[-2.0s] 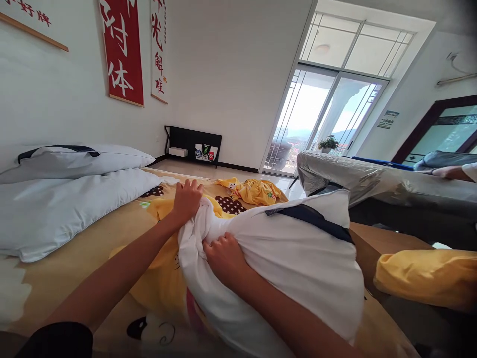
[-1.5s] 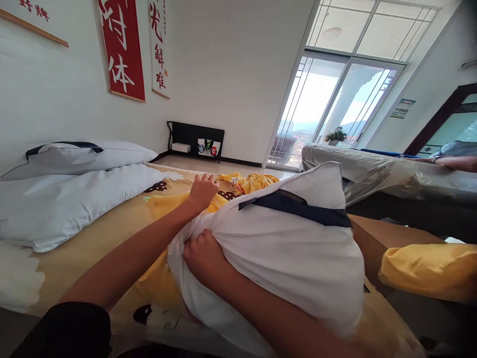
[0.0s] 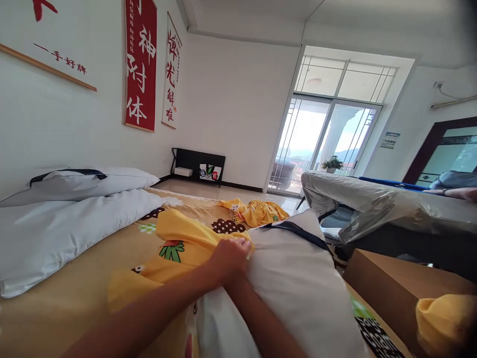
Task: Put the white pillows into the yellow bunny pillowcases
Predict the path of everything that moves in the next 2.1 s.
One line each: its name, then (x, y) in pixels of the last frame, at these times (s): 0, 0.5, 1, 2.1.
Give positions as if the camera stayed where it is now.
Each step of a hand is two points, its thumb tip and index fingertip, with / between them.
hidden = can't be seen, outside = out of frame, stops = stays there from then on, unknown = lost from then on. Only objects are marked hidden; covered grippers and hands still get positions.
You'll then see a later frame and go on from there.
white pillow with navy trim: hidden (278, 289) hidden (306, 304)
yellow bunny pillowcase: (179, 259) (176, 266) (189, 270) (192, 295)
left hand: (239, 251)/(240, 249) (220, 284)/(215, 297) (163, 276)/(161, 267) unknown

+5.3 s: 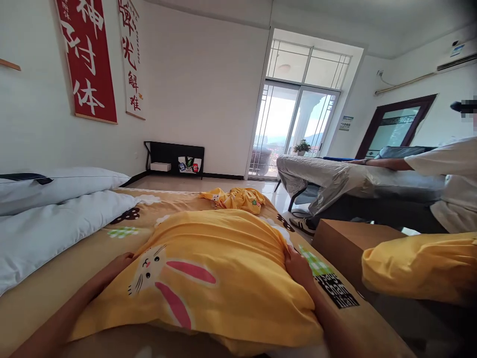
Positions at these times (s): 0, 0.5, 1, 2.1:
white pillow with navy trim: (287, 244) (285, 235) (235, 267) (235, 267)
yellow bunny pillowcase: (212, 278) (224, 267) (178, 262) (170, 238)
right hand: (285, 250)/(283, 247) (283, 232)/(280, 230) (260, 299)/(251, 284) (252, 205)/(249, 207)

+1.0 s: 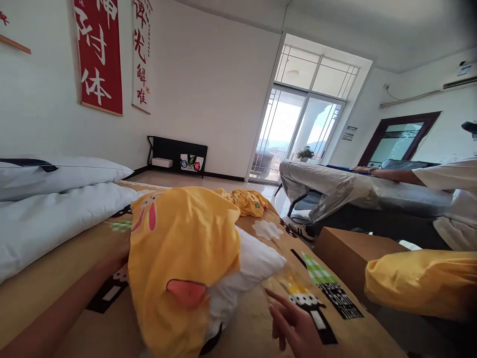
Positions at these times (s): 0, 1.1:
yellow bunny pillowcase: (183, 259) (186, 235)
left hand: (153, 226)/(152, 223) (134, 306)/(143, 299)
right hand: (269, 303)/(257, 287) (262, 207)/(257, 209)

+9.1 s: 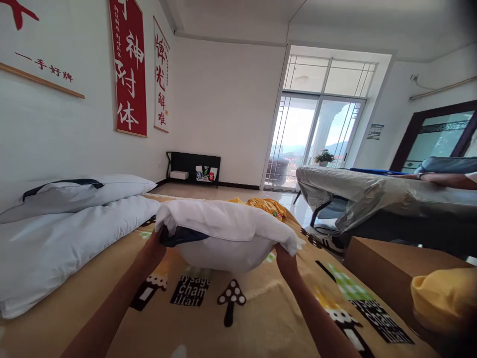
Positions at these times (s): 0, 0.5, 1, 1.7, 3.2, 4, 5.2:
white pillow with navy trim: (226, 235) (222, 241) (217, 249) (215, 267) (215, 258) (211, 260) (214, 255)
right hand: (272, 238)/(270, 232) (253, 221)/(254, 228) (234, 237)/(229, 234) (226, 251)/(216, 249) (225, 271)/(208, 250) (219, 275)/(204, 263) (231, 264)/(218, 244)

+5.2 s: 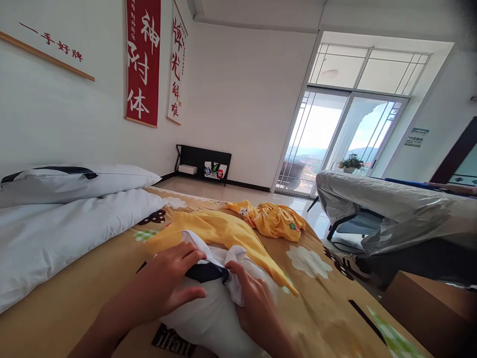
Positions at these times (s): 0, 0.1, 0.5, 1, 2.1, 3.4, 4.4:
white pillow with navy trim: (215, 298) (214, 298) (217, 293) (220, 292) (207, 307) (202, 298) (236, 343)
yellow bunny pillowcase: (216, 234) (216, 234) (216, 234) (216, 234) (223, 241) (221, 238) (199, 252)
left hand: (202, 288)/(205, 266) (201, 281)/(201, 273) (180, 261)/(187, 273) (201, 273)/(190, 268) (174, 242)/(179, 244) (160, 234)/(165, 224) (184, 286)/(198, 273)
right hand: (238, 304)/(222, 270) (238, 301)/(222, 269) (242, 287)/(226, 248) (243, 276)/(226, 249) (224, 318)/(191, 287) (232, 297)/(203, 266) (297, 323)/(283, 289)

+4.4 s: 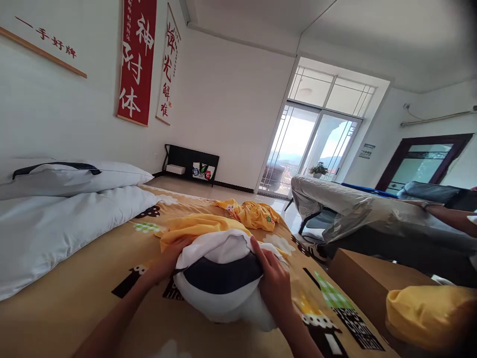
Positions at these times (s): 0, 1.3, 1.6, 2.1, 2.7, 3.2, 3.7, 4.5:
white pillow with navy trim: (227, 276) (233, 292) (237, 294) (231, 283) (240, 266) (246, 268) (249, 282) (247, 266)
yellow bunny pillowcase: (201, 228) (212, 233) (215, 235) (210, 229) (207, 227) (210, 223) (208, 232) (206, 234)
left hand: (190, 252)/(199, 244) (197, 252)/(199, 248) (196, 249)/(200, 241) (208, 234)/(215, 231) (176, 254)/(177, 247) (200, 243)/(198, 242) (194, 262)/(192, 250) (194, 278)/(197, 270)
right hand: (263, 261)/(255, 238) (239, 287)/(219, 264) (247, 291)/(223, 266) (222, 269)/(203, 257) (248, 245)/(242, 231) (246, 249)/(241, 232) (215, 285)/(234, 254) (208, 259)/(205, 253)

